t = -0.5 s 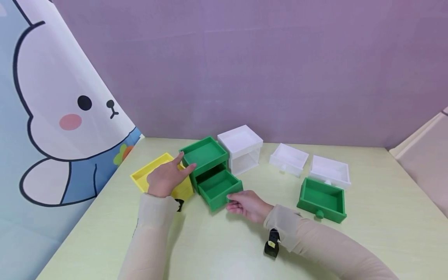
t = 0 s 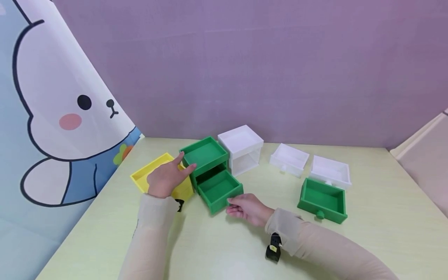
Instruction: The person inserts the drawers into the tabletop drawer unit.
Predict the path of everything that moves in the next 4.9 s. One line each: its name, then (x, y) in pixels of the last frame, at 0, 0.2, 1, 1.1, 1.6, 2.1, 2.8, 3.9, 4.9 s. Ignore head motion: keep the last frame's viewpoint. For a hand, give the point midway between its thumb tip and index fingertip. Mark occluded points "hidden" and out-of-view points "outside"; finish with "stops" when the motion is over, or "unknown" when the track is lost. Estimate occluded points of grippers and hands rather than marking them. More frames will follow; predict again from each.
green plastic drawer: (221, 191) (222, 187) (219, 188) (219, 188) (217, 186) (217, 185) (216, 184) (213, 181) (212, 181)
right hand: (226, 204) (226, 202) (222, 202) (222, 201) (221, 200) (225, 195) (221, 191) (214, 187) (214, 191)

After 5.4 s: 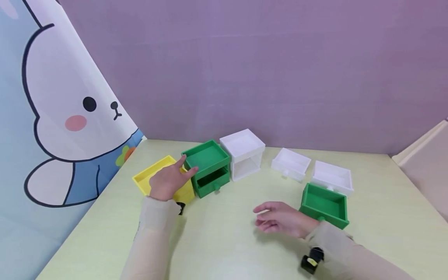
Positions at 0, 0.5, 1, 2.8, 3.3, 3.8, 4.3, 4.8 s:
green plastic drawer: (325, 205) (325, 205) (325, 205) (323, 200) (298, 195) (269, 188) (255, 187) (235, 187)
right hand: (254, 215) (307, 225) (322, 224) (330, 214) (308, 208) (277, 203) (262, 202) (243, 201)

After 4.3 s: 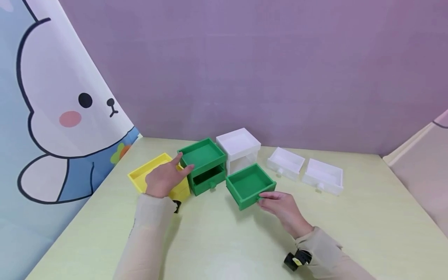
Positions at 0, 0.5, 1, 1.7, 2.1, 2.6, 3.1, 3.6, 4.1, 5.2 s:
green plastic drawer: (251, 185) (231, 185) (222, 184) (219, 184) (219, 183) (216, 183) (218, 183) (217, 182) stops
right hand: (257, 199) (239, 198) (230, 197) (227, 197) (227, 195) (224, 196) (224, 195) (222, 195) (221, 192) (219, 190)

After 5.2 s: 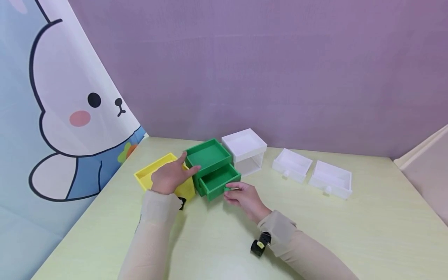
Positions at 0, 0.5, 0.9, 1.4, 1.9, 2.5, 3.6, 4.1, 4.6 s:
left hand: (191, 161) (191, 162) (192, 161) (192, 161) (192, 161) (193, 159) (191, 158) (225, 138) (226, 145)
right hand: (224, 191) (219, 187) (222, 185) (221, 183) (218, 180) (218, 176) (248, 179) (282, 177) (282, 176)

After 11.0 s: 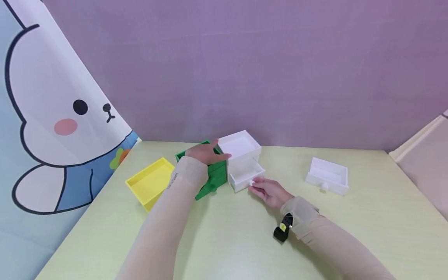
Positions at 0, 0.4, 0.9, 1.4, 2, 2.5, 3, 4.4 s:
right hand: (251, 182) (249, 182) (248, 179) (247, 177) (246, 176) (245, 175) (256, 175) (323, 189)

